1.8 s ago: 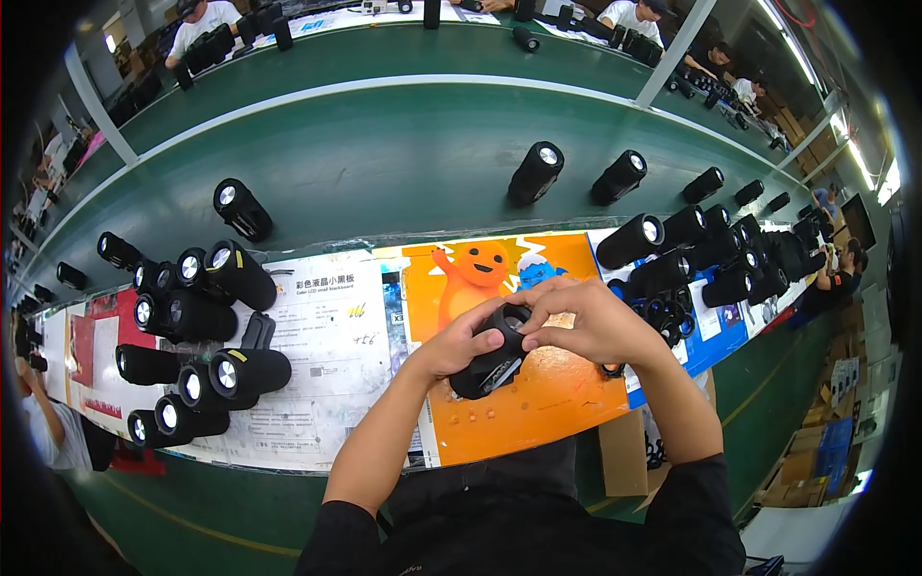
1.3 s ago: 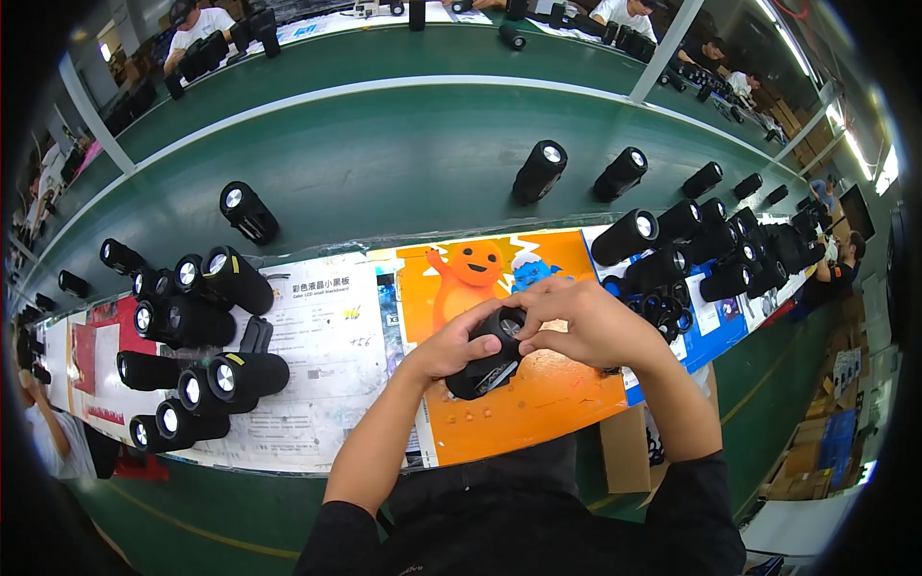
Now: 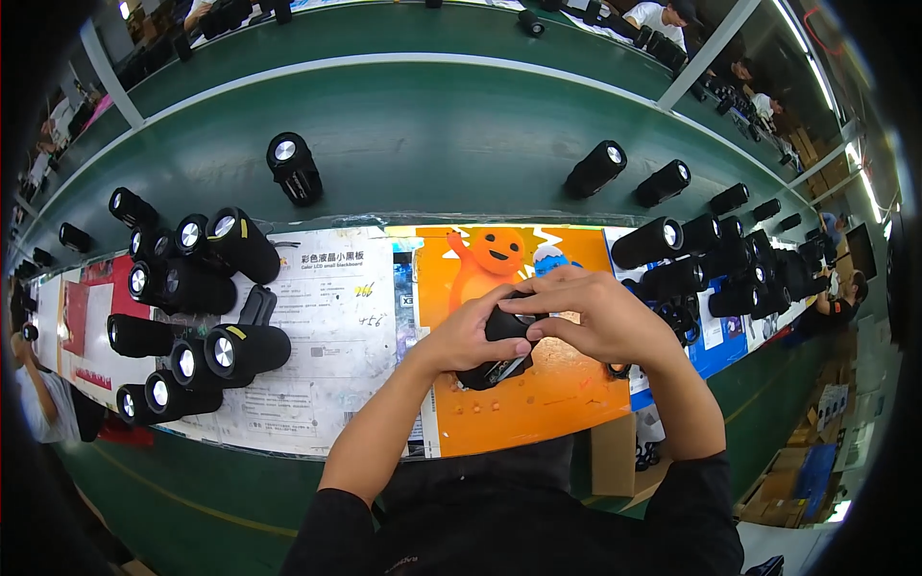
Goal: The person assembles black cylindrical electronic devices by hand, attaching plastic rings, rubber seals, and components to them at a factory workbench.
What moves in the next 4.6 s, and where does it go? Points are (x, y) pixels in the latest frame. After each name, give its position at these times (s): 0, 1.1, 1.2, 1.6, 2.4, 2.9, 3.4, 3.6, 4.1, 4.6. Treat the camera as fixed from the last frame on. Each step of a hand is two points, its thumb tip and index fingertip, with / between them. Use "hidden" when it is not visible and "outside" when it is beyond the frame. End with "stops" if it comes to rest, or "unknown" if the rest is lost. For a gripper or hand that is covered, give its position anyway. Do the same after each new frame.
black cylindrical speaker: (497, 348) (518, 374) (519, 371) (505, 236) (551, 111) stops
black cylindrical speaker: (595, 168) (595, 168) (595, 168) (595, 168) (641, 180) (503, 255) (481, 247) (473, 244) (470, 246) (470, 253)
black plastic ring: (517, 314) (477, 304) (475, 297) (428, 226) hidden hidden hidden hidden hidden hidden
left hand: (530, 349)/(531, 291) (472, 319)/(497, 284) (470, 306)/(490, 276) (437, 237)/(443, 210) (463, 248)/(463, 233) (458, 262)/(468, 233) (444, 264)/(445, 229) (432, 253)/(429, 227) (440, 272)/(451, 235) (455, 276)/(459, 244)
right hand: (538, 336)/(509, 304) (590, 267)/(586, 294) (544, 300)/(532, 300) (518, 224)/(507, 227) (637, 192)/(635, 167) (492, 259)/(508, 220) (452, 335)/(459, 273) (446, 339)/(457, 267) (450, 337)/(459, 287) (454, 342)/(463, 289)

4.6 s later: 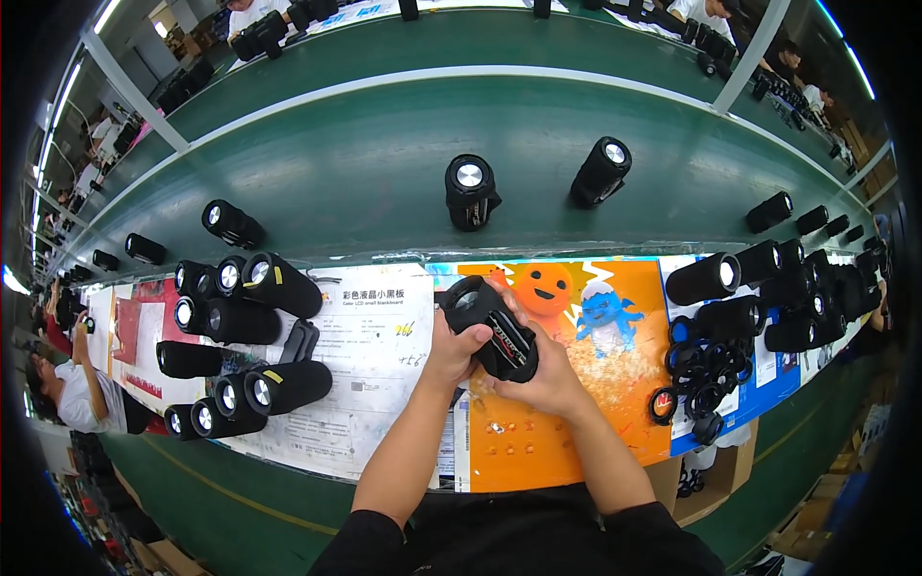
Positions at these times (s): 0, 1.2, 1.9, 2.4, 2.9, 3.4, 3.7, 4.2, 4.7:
black cylindrical speaker: (490, 328) (533, 350) (534, 381) (533, 375) (540, 377) (535, 386) (534, 388) (529, 418) (501, 383)
black plastic ring: hidden hidden (684, 360) (577, 337) (568, 316) (557, 330) (555, 335) (543, 353) (495, 314)
left hand: (488, 328)/(499, 287) (477, 316)/(495, 280) (522, 358)/(527, 306) (522, 357)/(545, 296) (538, 357)/(551, 300) (547, 356)/(560, 304) (544, 361)/(558, 308) (551, 369)/(562, 331) (475, 317)/(527, 303)
right hand: (491, 384)/(506, 328) (487, 377)/(511, 313) (688, 366)/(699, 358) (588, 360)/(586, 341) (592, 344)/(588, 327) (575, 365)/(572, 345) (573, 369)/(571, 351) (562, 370)/(568, 365) (583, 282)/(575, 292)

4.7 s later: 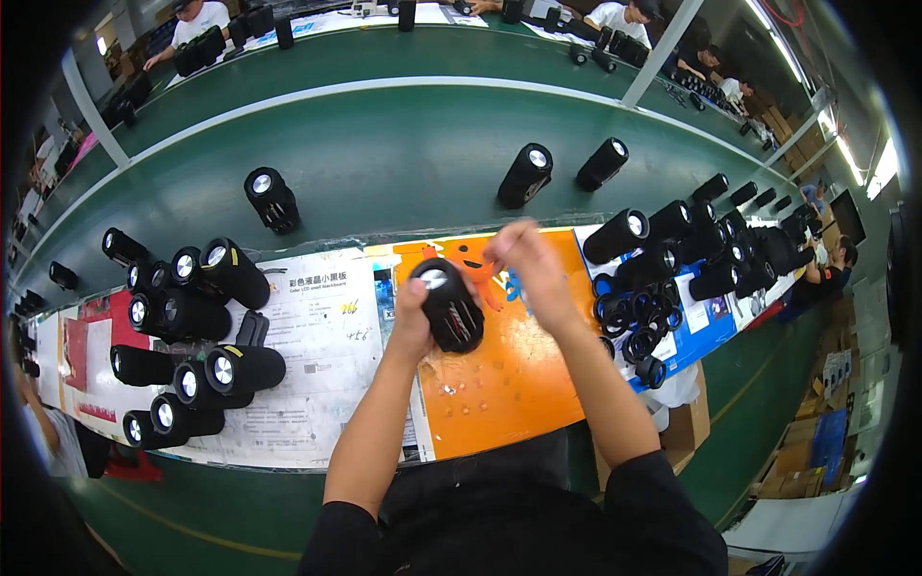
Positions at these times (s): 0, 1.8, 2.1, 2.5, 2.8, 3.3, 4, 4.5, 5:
black cylindrical speaker: (448, 305) (597, 172) stops
black cylindrical speaker: (524, 174) (437, 265) (436, 267) (425, 269) (428, 271) (458, 275) (506, 313) (502, 307) (503, 315)
black plastic ring: hidden (653, 365) (653, 365) (653, 365) (653, 365) (653, 365) (656, 372) (648, 354) (531, 334)
left hand: (415, 277)/(458, 269) (436, 288)/(425, 250) (413, 291)/(422, 250) (400, 278)/(411, 245) (407, 281)/(425, 252) (412, 277)/(428, 253) (427, 284)/(442, 259) (432, 278)/(444, 259) (472, 319)/(471, 277)
right hand: (505, 236)/(500, 248) (425, 337)/(434, 287) (434, 341)/(435, 292) (418, 339)/(433, 283) (426, 331)/(445, 281) (421, 335)/(441, 285) (642, 379)/(663, 365) (638, 359)/(656, 342) (543, 355)/(532, 327)

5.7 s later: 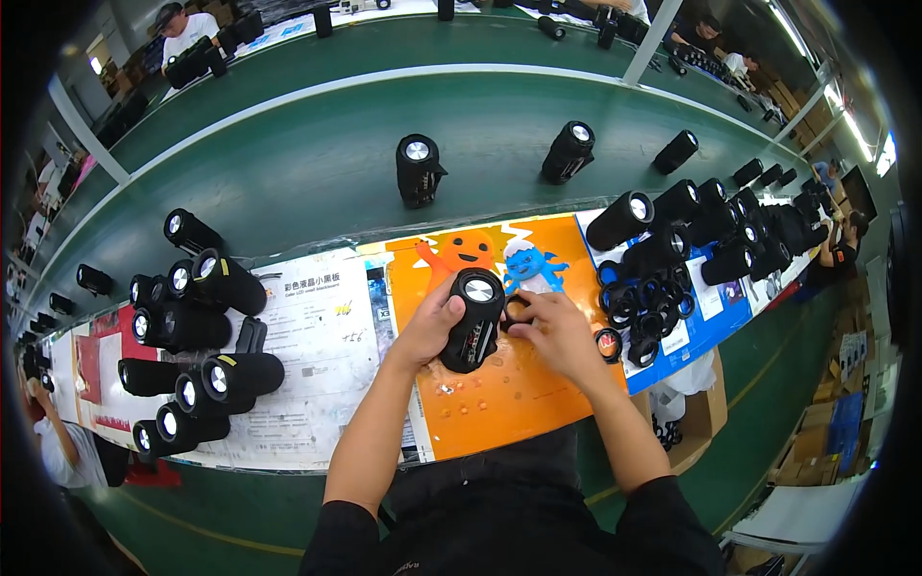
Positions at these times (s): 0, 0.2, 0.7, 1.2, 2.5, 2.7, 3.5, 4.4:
black cylindrical speaker: (471, 320) (474, 330) (475, 334) (476, 334) (478, 340) (479, 342) (450, 301) (439, 171)
black cylindrical speaker: (418, 170) (418, 170) (418, 170) (418, 170) (418, 170) (418, 170) (418, 170) (524, 160)
black plastic ring: (516, 311) (523, 289) (484, 295) (485, 296) (483, 329) (478, 338) (411, 270) hidden
left hand: (456, 299)/(483, 281) (461, 305)/(493, 295) (472, 313)/(493, 280) (474, 314)/(500, 280) (476, 361)/(495, 301) (486, 363)/(495, 313) (401, 283)/(436, 260) (425, 274)/(430, 258)
right hand: (516, 332)/(523, 310) (538, 303)/(538, 293) (511, 321)/(506, 303) (502, 325)/(503, 308) (504, 357)/(500, 334) (498, 368)/(490, 349) (489, 314)/(484, 298) (524, 168)/(540, 128)

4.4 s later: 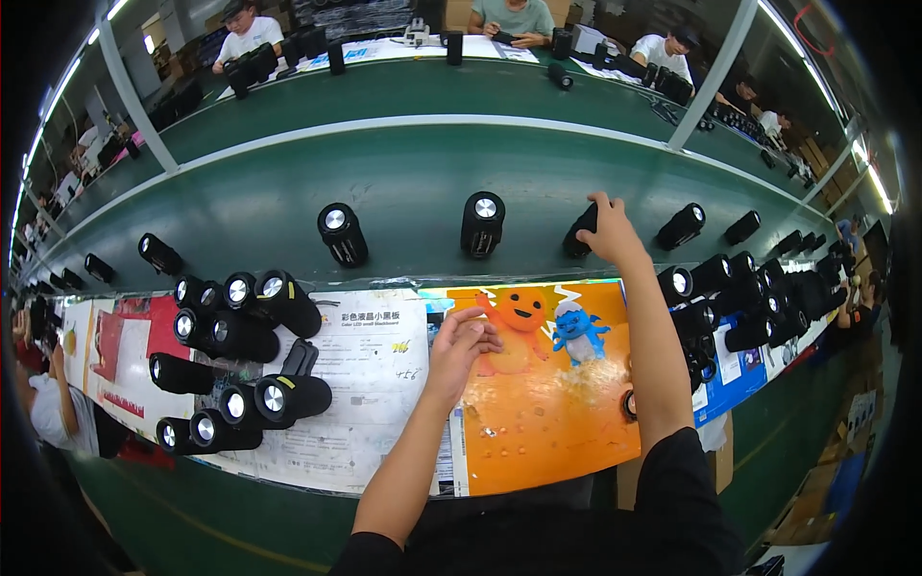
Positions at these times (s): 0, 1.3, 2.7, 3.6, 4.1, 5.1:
black cylindrical speaker: (583, 232) (490, 327) (490, 334) (495, 335) (490, 324) (499, 329)
left hand: (478, 325)/(483, 310) (450, 334)/(447, 290) (426, 324)/(423, 318) (428, 310)/(428, 308) (449, 338)/(475, 307) (464, 346)/(489, 321)
right hand: (575, 234)/(593, 196) (464, 385)/(480, 329) (479, 386)/(488, 333) (477, 393)/(484, 340) (463, 386)/(486, 334) (463, 385)/(490, 334)

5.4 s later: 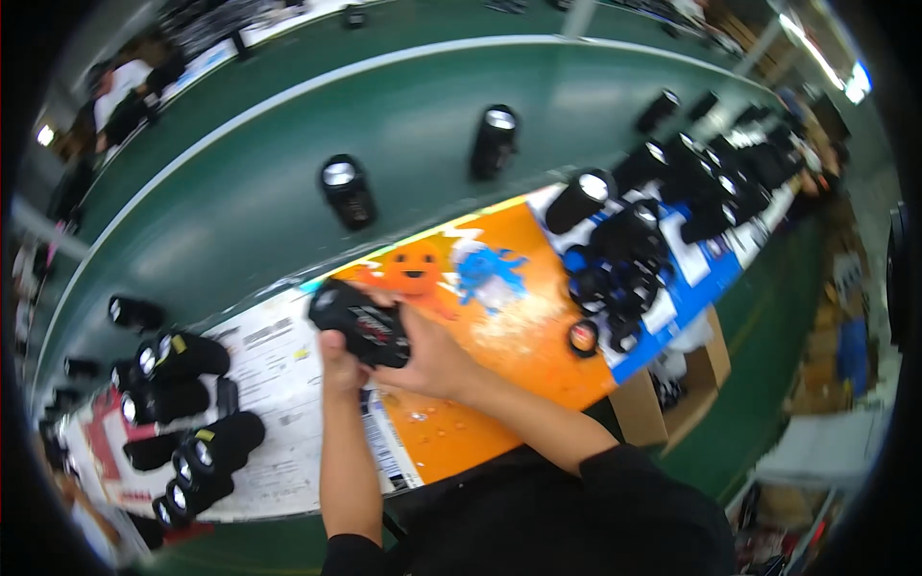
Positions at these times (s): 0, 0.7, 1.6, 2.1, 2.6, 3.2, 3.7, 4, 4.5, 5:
black cylindrical speaker: (362, 324) (423, 345) (428, 347) (448, 355) (447, 362) (447, 366) (447, 366) (439, 379) (434, 380) (383, 332)
black plastic ring: (582, 338) (592, 342) (535, 333) (516, 319) (443, 340) (439, 347) (438, 349) (428, 378) (418, 370) (328, 320)
left hand: (328, 339)/(365, 288) (417, 344)/(435, 297) (393, 327)/(445, 294) (438, 356)/(461, 308) (458, 360)/(467, 301) (457, 364)/(466, 297) (464, 373)/(460, 297) (445, 389)/(458, 319) (436, 389)/(449, 334) (320, 333)/(352, 283)
right hand: (373, 368)/(386, 313) (591, 372)/(596, 352) (543, 353)/(548, 331) (529, 332)/(530, 321) (478, 354)/(477, 336) (481, 360)/(440, 335) (480, 364)/(436, 335) (465, 393)/(418, 363) (424, 346)/(456, 374) (427, 338)/(426, 310)

